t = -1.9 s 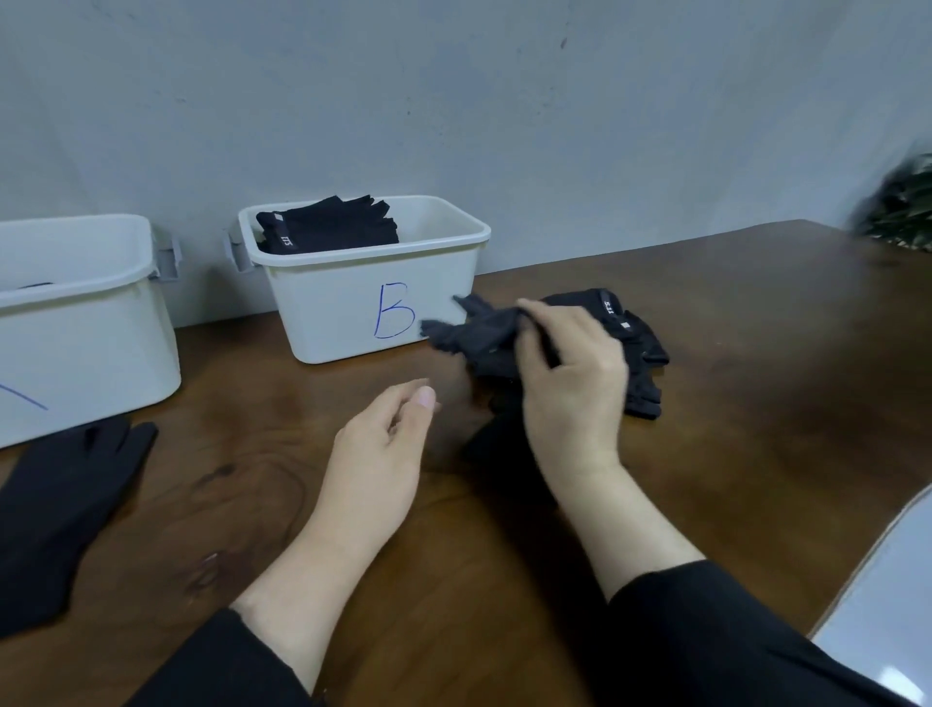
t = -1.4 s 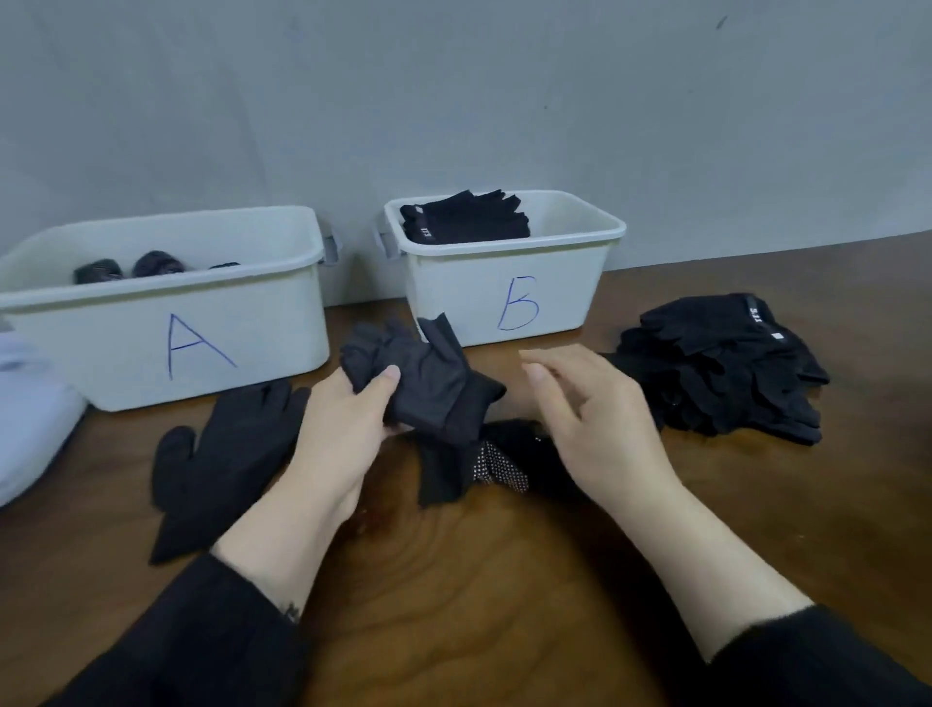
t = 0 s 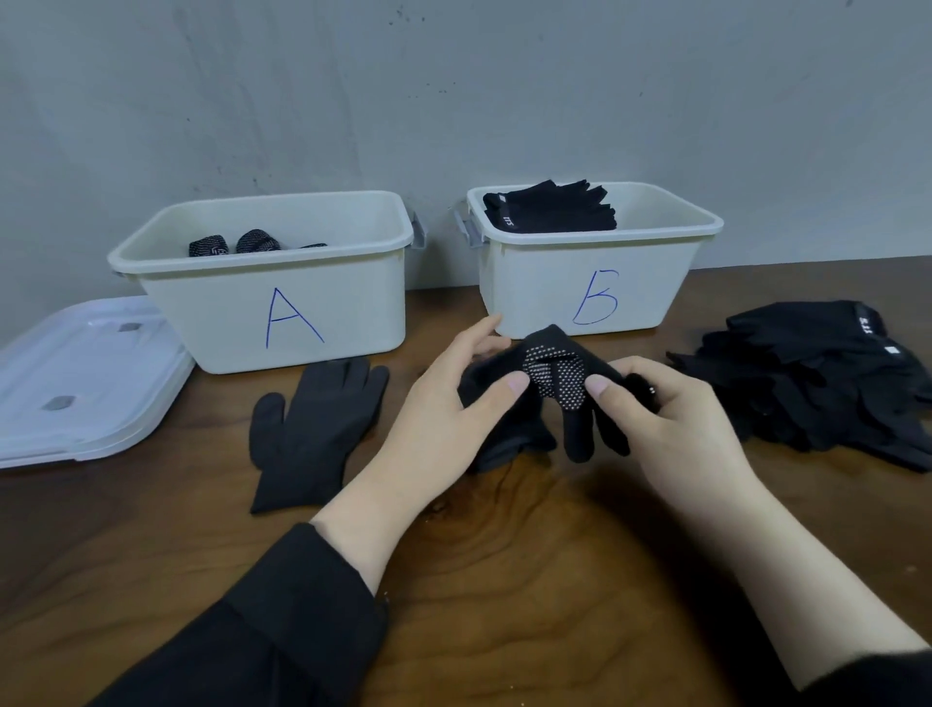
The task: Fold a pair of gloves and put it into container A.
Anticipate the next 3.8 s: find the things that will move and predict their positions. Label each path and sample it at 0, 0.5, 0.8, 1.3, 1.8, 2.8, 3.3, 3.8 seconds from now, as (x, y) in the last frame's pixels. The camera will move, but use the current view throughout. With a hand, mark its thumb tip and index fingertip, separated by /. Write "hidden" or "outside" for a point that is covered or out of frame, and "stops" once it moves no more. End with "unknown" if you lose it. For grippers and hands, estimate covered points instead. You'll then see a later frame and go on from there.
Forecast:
black fingerless glove: (507, 430) (507, 430) (507, 430) (552, 401) (564, 400) (556, 403) (550, 410) (550, 410)
black fingerless glove with white logo: (808, 327) (808, 327) (808, 327) (808, 327) (808, 327) (786, 314) (720, 278) (573, 264)
black glove with white grip dots: (556, 379) (341, 361) (314, 384) stops
left hand: (520, 374)/(510, 315) (297, 323)/(305, 297) (435, 369)/(450, 352) (566, 428)/(571, 405) (571, 403)/(564, 387) (557, 407)/(560, 396) (533, 367)/(544, 367) (465, 373)/(478, 359)
right hand: (596, 377)/(586, 401) (514, 396)/(503, 375) (520, 394)/(505, 380) (603, 364)/(582, 361) (750, 324)/(737, 314) (850, 290)/(850, 318) (778, 222)/(780, 242) (618, 243)/(597, 233)

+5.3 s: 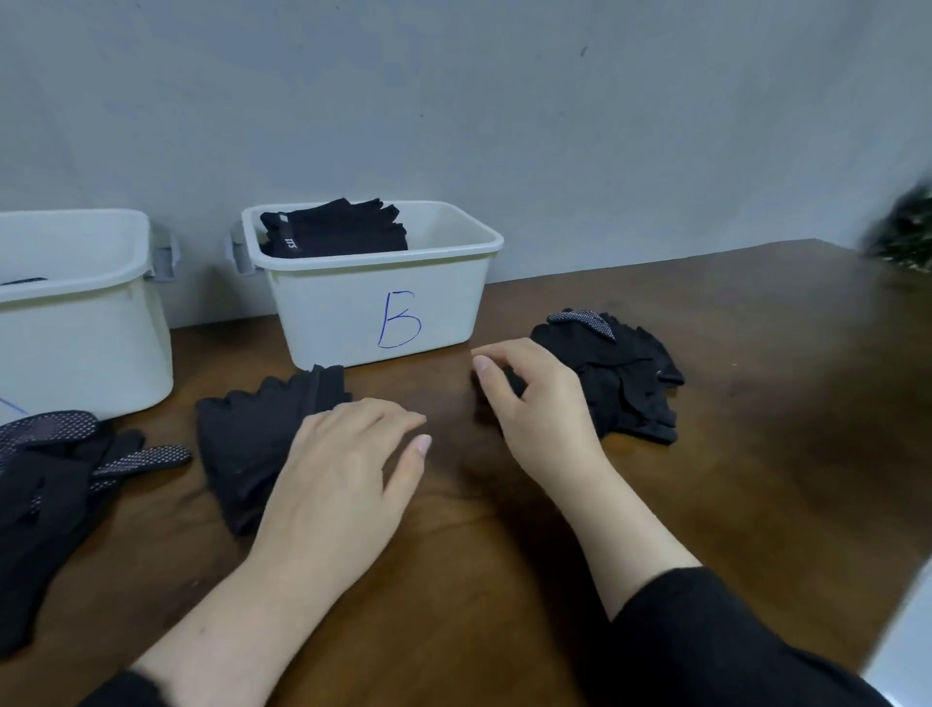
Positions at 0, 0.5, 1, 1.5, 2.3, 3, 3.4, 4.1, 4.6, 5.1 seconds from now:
black glove with white grip dots: (58, 459) (58, 459) (58, 459) (58, 459) (58, 459) (58, 459) (68, 459) (34, 427) (315, 400) (434, 324)
black glove with white grip dots: (590, 343) (575, 338) (592, 325) (530, 376) (378, 425) (391, 441) stops
left hand: (422, 436)/(424, 425) (488, 434)/(490, 410) (476, 429)/(480, 426) (345, 449)/(368, 433) (240, 508)/(258, 492) outside outside outside (30, 369)/(40, 358) (330, 512)/(358, 467)
right hand: (485, 359)/(474, 357) (562, 353)/(564, 342) (667, 283)/(650, 280) (566, 313)/(553, 315) (401, 500)/(376, 474) outside outside (43, 473)/(93, 376) (243, 306)/(250, 304) (396, 248)/(384, 264)

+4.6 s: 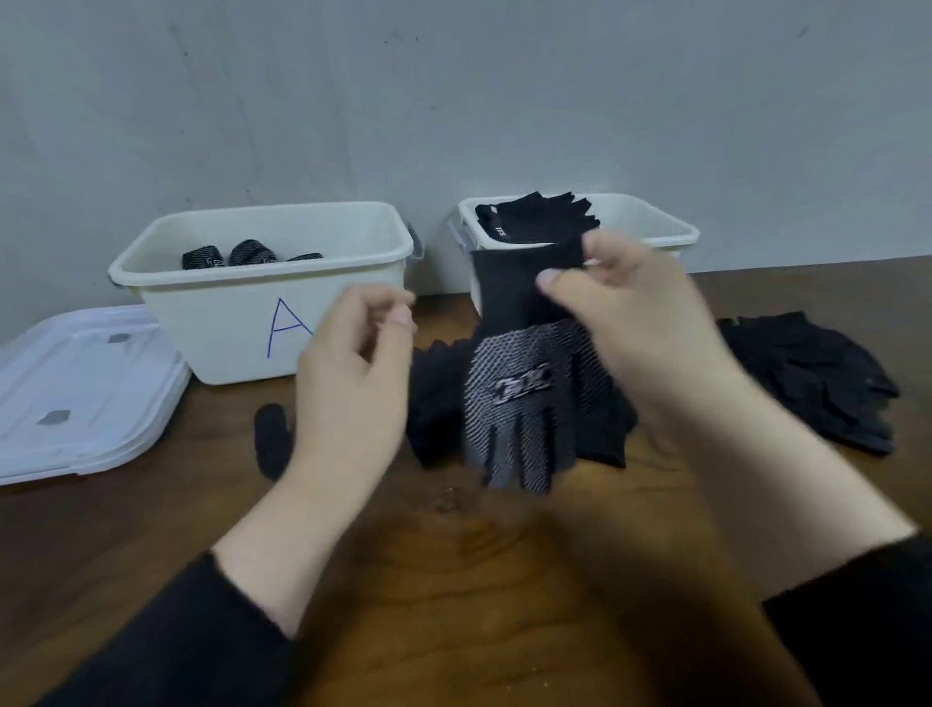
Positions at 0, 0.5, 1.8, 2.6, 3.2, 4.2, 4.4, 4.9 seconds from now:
black glove with white grip dots: (532, 364) (631, 309) (562, 307) (397, 300) (371, 296) (338, 451) stops
left hand: (403, 313)/(420, 305) (546, 457)/(563, 425) (302, 421)/(309, 430) (247, 458)/(266, 447) (296, 509)/(309, 481) (271, 486)/(275, 461) (281, 502)/(288, 459) (292, 546)/(313, 517)
right hand: (539, 278)/(536, 278) (637, 237)/(626, 251) (568, 207)/(555, 212) (375, 259)/(334, 240) (322, 220)/(287, 217) (302, 543)/(293, 510) (325, 551)/(316, 511) (306, 531)/(310, 511)

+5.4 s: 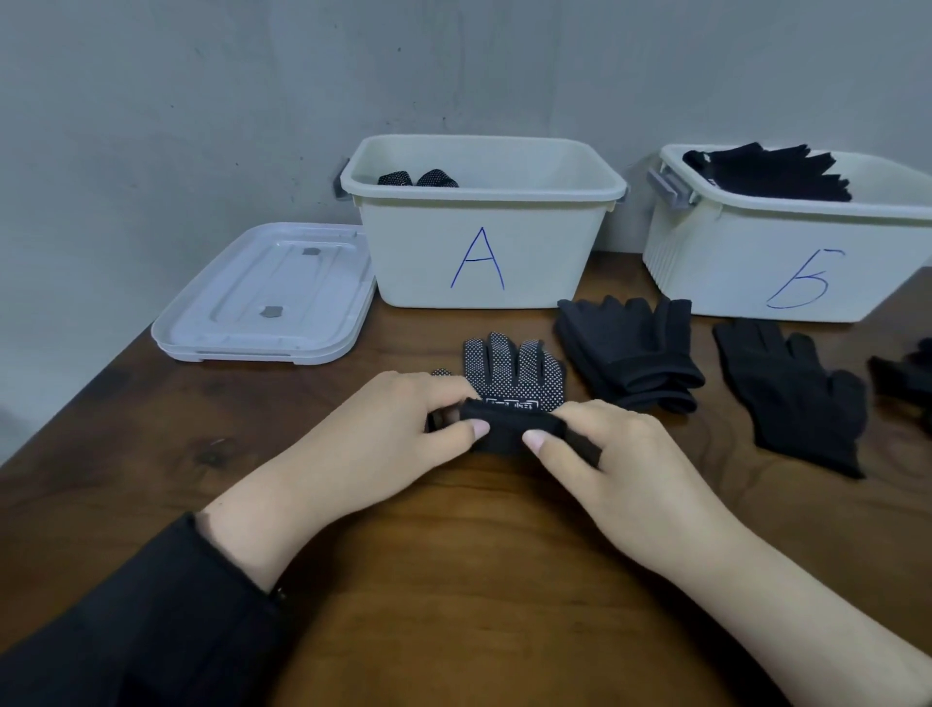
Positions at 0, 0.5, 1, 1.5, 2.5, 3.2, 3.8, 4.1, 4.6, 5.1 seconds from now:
black glove with white grip dots: (510, 394) (504, 395) (509, 388) (506, 423) (496, 410) (500, 414) (524, 81) (438, 142) (414, 194) (418, 180)
left hand: (487, 423)/(479, 432) (475, 431)/(494, 417) (480, 432)/(505, 403) (485, 420)/(498, 412) (472, 402)/(484, 391) (446, 370)/(471, 357) (342, 143)/(355, 117) (353, 164)/(356, 141) (347, 180)/(347, 177) (358, 143)/(364, 127)
right hand: (528, 435)/(549, 461) (523, 432)/(515, 430) (530, 435)/(517, 409) (536, 424)/(524, 420) (506, 371)/(493, 360) (495, 398)/(481, 389) (532, 53)/(519, 47) (440, 131)/(436, 121) (405, 170)/(396, 157) (465, 68)/(450, 89)

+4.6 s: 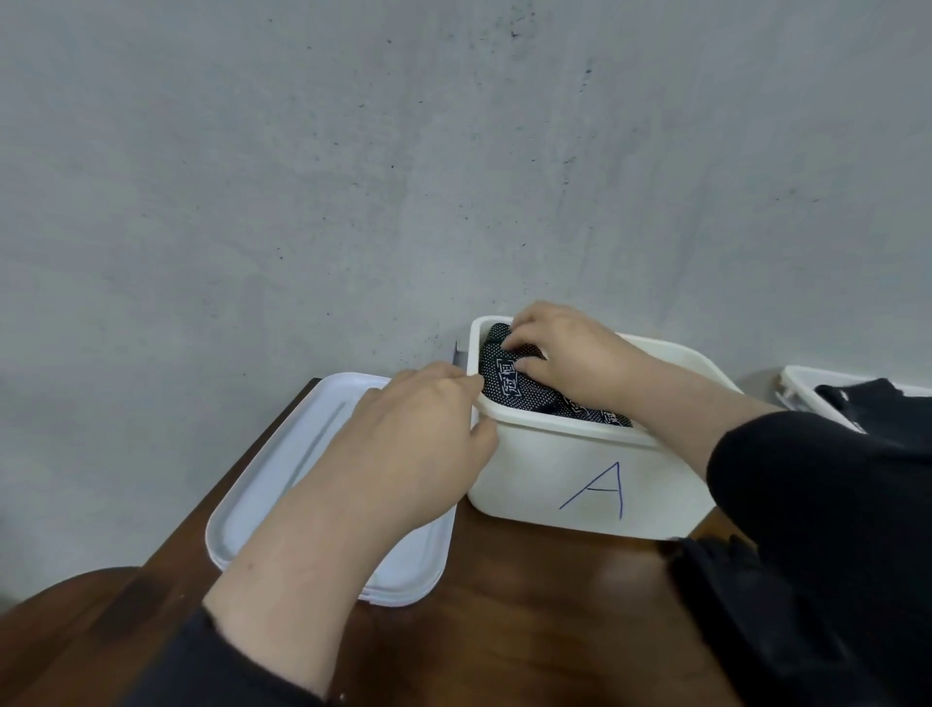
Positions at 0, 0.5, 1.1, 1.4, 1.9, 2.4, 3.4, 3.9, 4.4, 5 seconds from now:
left hand: (486, 406)/(474, 387) (516, 383)/(514, 353) outside outside outside outside outside outside outside outside
right hand: (516, 363)/(505, 344) (642, 318)/(612, 326) outside outside outside outside outside outside outside outside

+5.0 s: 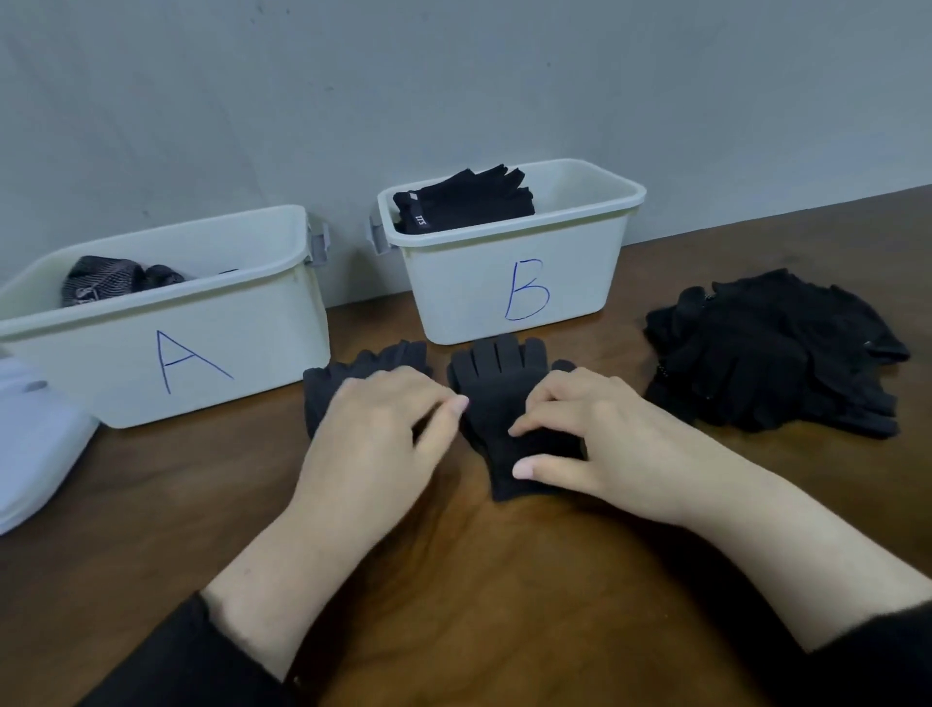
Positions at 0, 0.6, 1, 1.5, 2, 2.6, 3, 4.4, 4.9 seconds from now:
black fingerless glove with white logo: (357, 372) (381, 399) (320, 423) (287, 406) (256, 448) stops
black glove with white grip dots: (507, 408) (496, 388) (437, 398) (352, 460) (365, 446) stops
black glove with white grip dots: hidden hidden hidden hidden (760, 338) (747, 342) (754, 341) (521, 385) (504, 296)
left hand: (459, 398)/(463, 411) (341, 415)/(336, 381) (248, 446)/(251, 410) (224, 460)/(240, 438) (487, 459)/(489, 442) (635, 402)/(628, 365) (636, 399)/(632, 363) (427, 430)/(454, 388) (391, 528)/(404, 488)
right hand: (513, 464)/(502, 429) (486, 454)/(486, 444) (416, 452)/(414, 434) (347, 519)/(348, 457) (662, 356)/(655, 340) (786, 300)/(794, 275) (803, 275)/(799, 253) (540, 292)/(562, 310) (517, 177)/(520, 199)

